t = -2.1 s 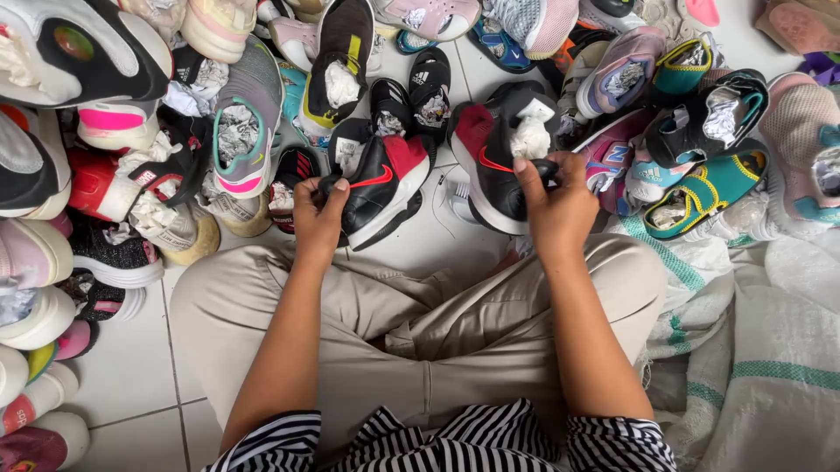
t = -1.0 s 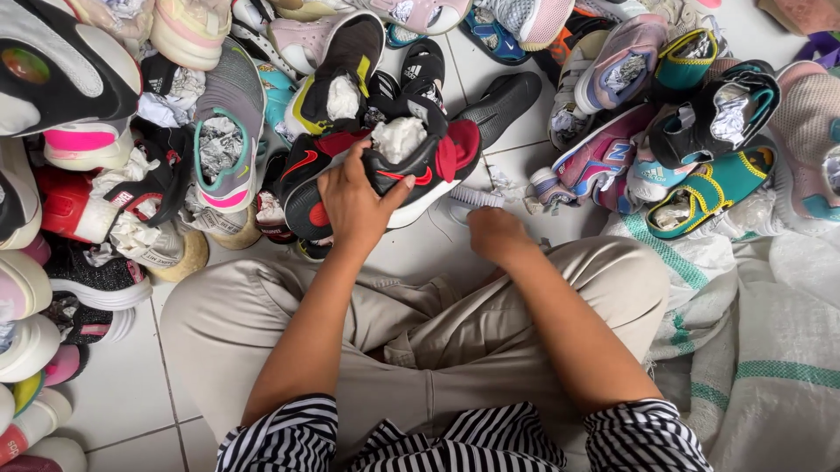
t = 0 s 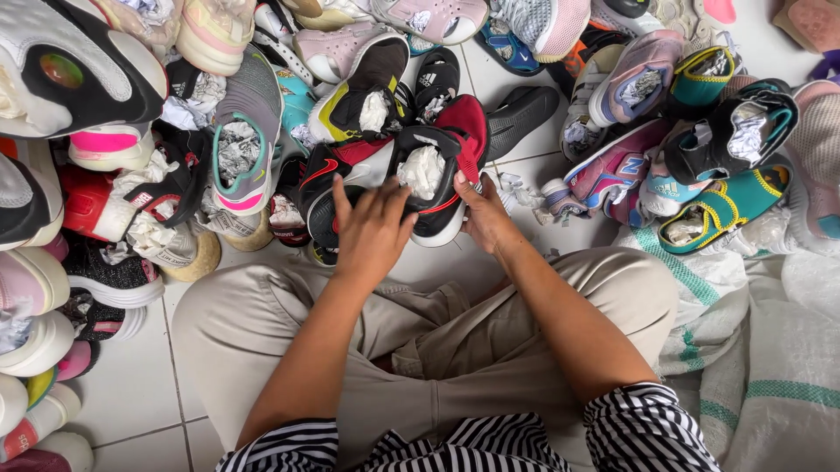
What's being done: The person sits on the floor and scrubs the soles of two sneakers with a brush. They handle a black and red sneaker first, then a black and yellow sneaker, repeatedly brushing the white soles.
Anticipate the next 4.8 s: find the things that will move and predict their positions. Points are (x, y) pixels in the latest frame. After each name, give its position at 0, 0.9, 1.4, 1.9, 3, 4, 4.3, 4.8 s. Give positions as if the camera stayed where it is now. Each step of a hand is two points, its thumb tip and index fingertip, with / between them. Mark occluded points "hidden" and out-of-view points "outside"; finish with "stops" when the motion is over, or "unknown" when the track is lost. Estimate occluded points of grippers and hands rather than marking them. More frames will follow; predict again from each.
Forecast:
black Nike sneaker with red swoosh: (339, 181) (406, 84) (443, 74) (456, 84) stops
red sneaker with black collar: (442, 160) (534, 63) (533, 61) (536, 68) (533, 82) (543, 103) stops
black and yellow sneaker with white sole: (325, 253) (325, 253) (325, 253) (325, 253) (348, 255) (352, 251) (335, 251) (334, 272)
pale blue scrub brush: hidden (483, 196) (483, 196) (483, 196) (483, 196) (459, 177) (404, 210) (404, 215)
left hand: (418, 213)/(408, 190) (442, 148)/(421, 113) (475, 121)/(470, 94) (379, 242)/(346, 183) (360, 219)/(341, 205) (361, 211)/(344, 210) (348, 202)/(349, 218) (382, 207)/(365, 218)
right hand: (456, 169)/(482, 174) (540, 88)/(555, 87) (525, 99)/(565, 88) (517, 113)/(565, 100) (491, 162)/(541, 112) (459, 199)/(471, 171) (418, 227)/(422, 198) (420, 229)/(398, 180)

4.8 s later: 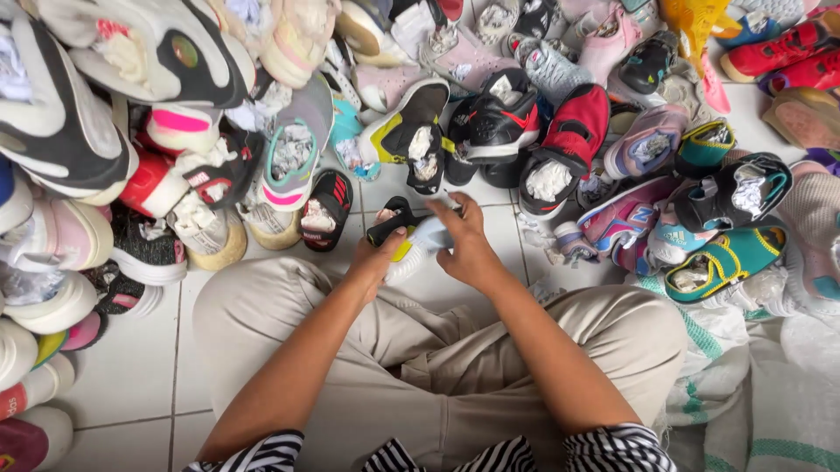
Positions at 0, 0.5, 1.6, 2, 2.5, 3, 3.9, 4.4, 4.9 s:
black and yellow sneaker with white sole: (399, 239) (403, 240) (399, 241) (398, 243) (400, 241) (404, 237) (410, 240) (422, 244) (453, 231)
pale blue scrub brush: (432, 232) (428, 220) (430, 225) (427, 229) (433, 226) (447, 225) (469, 213) (479, 215) (510, 188)
left hand: (411, 224)/(389, 235) (416, 226)/(392, 240) (405, 224)/(381, 240) (400, 224)/(376, 243) (400, 222)/(375, 240) (402, 221)/(378, 231) (397, 230)/(376, 239) (395, 230)/(380, 244) (391, 233)/(407, 242)
right hand: (442, 250)/(429, 201) (438, 239)/(433, 220) (431, 238)/(433, 227) (429, 246)/(421, 234) (429, 249)/(425, 230) (439, 237)/(437, 206) (459, 226)/(461, 211) (464, 224)/(472, 217) (499, 199)/(511, 158)

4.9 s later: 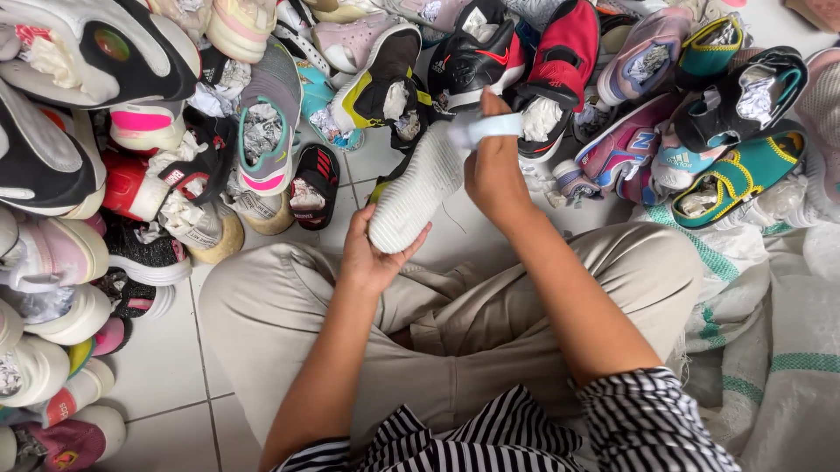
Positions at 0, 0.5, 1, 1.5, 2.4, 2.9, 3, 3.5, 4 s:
black and yellow sneaker with white sole: (415, 187) (419, 202) (408, 203) (414, 197) (409, 205) (414, 205) (419, 204) (398, 185) (405, 191)
pale blue scrub brush: (487, 130) (488, 141) (456, 174) (409, 239) (473, 165) (489, 154) (490, 152) (497, 147) (483, 158)
left hand: (373, 197)/(394, 203) (376, 214)/(399, 221) (368, 215)/(392, 221) (367, 219)/(385, 219) (367, 217)/(389, 226) (367, 216)/(388, 227) (366, 207)/(391, 222) stops
right hand: (480, 143)/(485, 96) (472, 157)/(477, 142) (438, 171)/(431, 166) (423, 200)/(415, 191) (452, 157)/(444, 157) (483, 168)/(483, 164) (477, 162)/(479, 159) (482, 168)/(508, 115) (472, 149)/(465, 145)

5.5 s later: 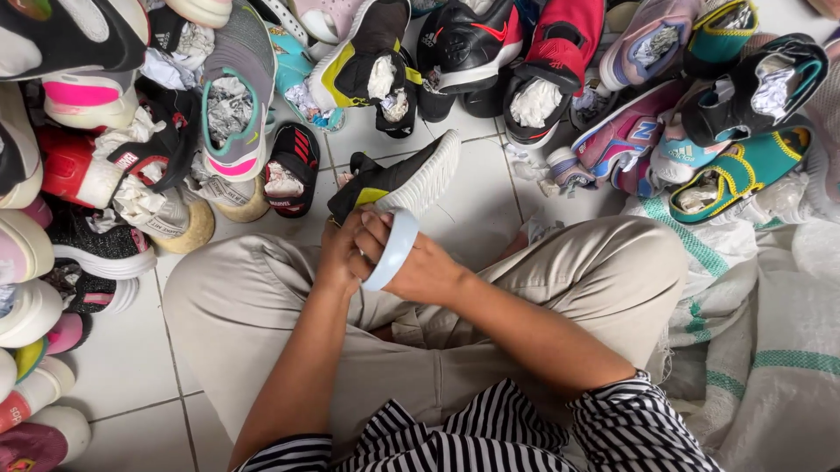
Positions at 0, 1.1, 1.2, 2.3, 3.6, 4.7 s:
black and yellow sneaker with white sole: (398, 184) (393, 174) (390, 176) (403, 204) (381, 188) (374, 203)
pale blue scrub brush: (390, 249) (399, 245) (423, 211) (468, 158) (458, 167) (428, 182)
left hand: (375, 203)/(365, 216) (346, 201)/(374, 206) (344, 199)/(370, 211) (370, 205)/(389, 229) (406, 228)/(338, 171) (352, 198)/(344, 192)
right hand: (363, 254)/(351, 250) (379, 235)/(368, 235) (396, 209)/(384, 210) (449, 152)/(439, 148) (450, 189)/(441, 145) (420, 182)/(407, 166)

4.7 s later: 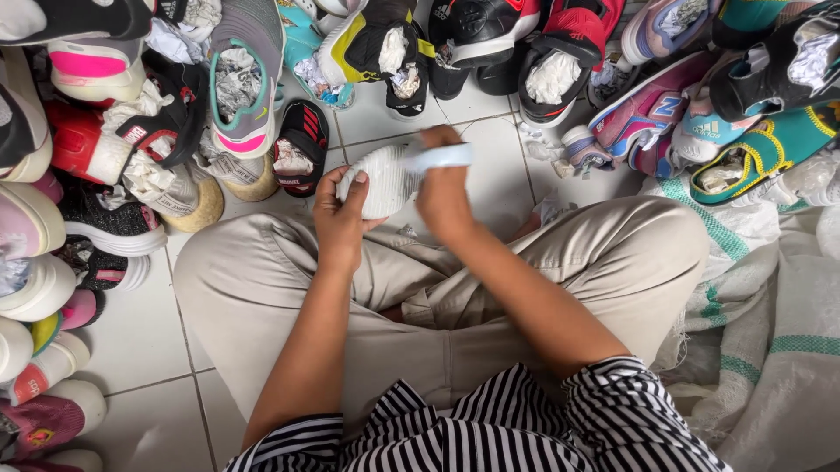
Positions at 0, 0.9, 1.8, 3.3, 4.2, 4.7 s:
black and yellow sneaker with white sole: (383, 181) (378, 179) (406, 173) (415, 154) (410, 157) (411, 164)
pale blue scrub brush: (438, 159) (425, 160) (473, 141) (511, 139) (513, 139) (526, 131)
left hand: (360, 175)/(352, 169) (355, 177)/(354, 165) (389, 197)/(384, 179) (447, 142)/(442, 140) (436, 170)/(443, 135) (473, 194)/(463, 199)
right hand: (431, 159)/(417, 142) (409, 151)/(401, 152) (467, 160)/(471, 147) (504, 166)/(502, 151) (501, 167)/(502, 145) (518, 154)/(519, 129)

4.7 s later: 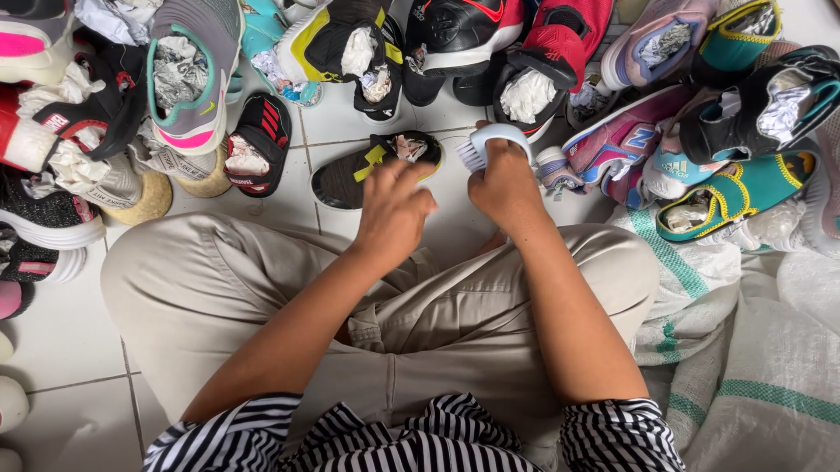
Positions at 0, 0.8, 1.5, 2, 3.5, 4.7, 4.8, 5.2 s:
black and yellow sneaker with white sole: (373, 169) (394, 144) (380, 166) (372, 169) (362, 159) (353, 157) (356, 165) (345, 189)
pale blue scrub brush: (493, 146) (480, 145) (463, 152) (429, 137) (446, 142) (429, 159) (435, 158) (419, 218)
left hand: (437, 205)/(426, 210) (368, 205)/(345, 162) (341, 197)/(347, 182) (345, 191)/(346, 178) (315, 183)/(322, 170) (360, 192)/(318, 123) (332, 169)/(311, 131) (335, 169)/(322, 142)
right hand: (483, 168)/(488, 143) (478, 175)/(480, 152) (457, 173)/(460, 156) (416, 153)/(417, 126) (440, 167)/(448, 148) (419, 180)/(418, 152) (426, 183)/(429, 154) (434, 240)/(396, 209)

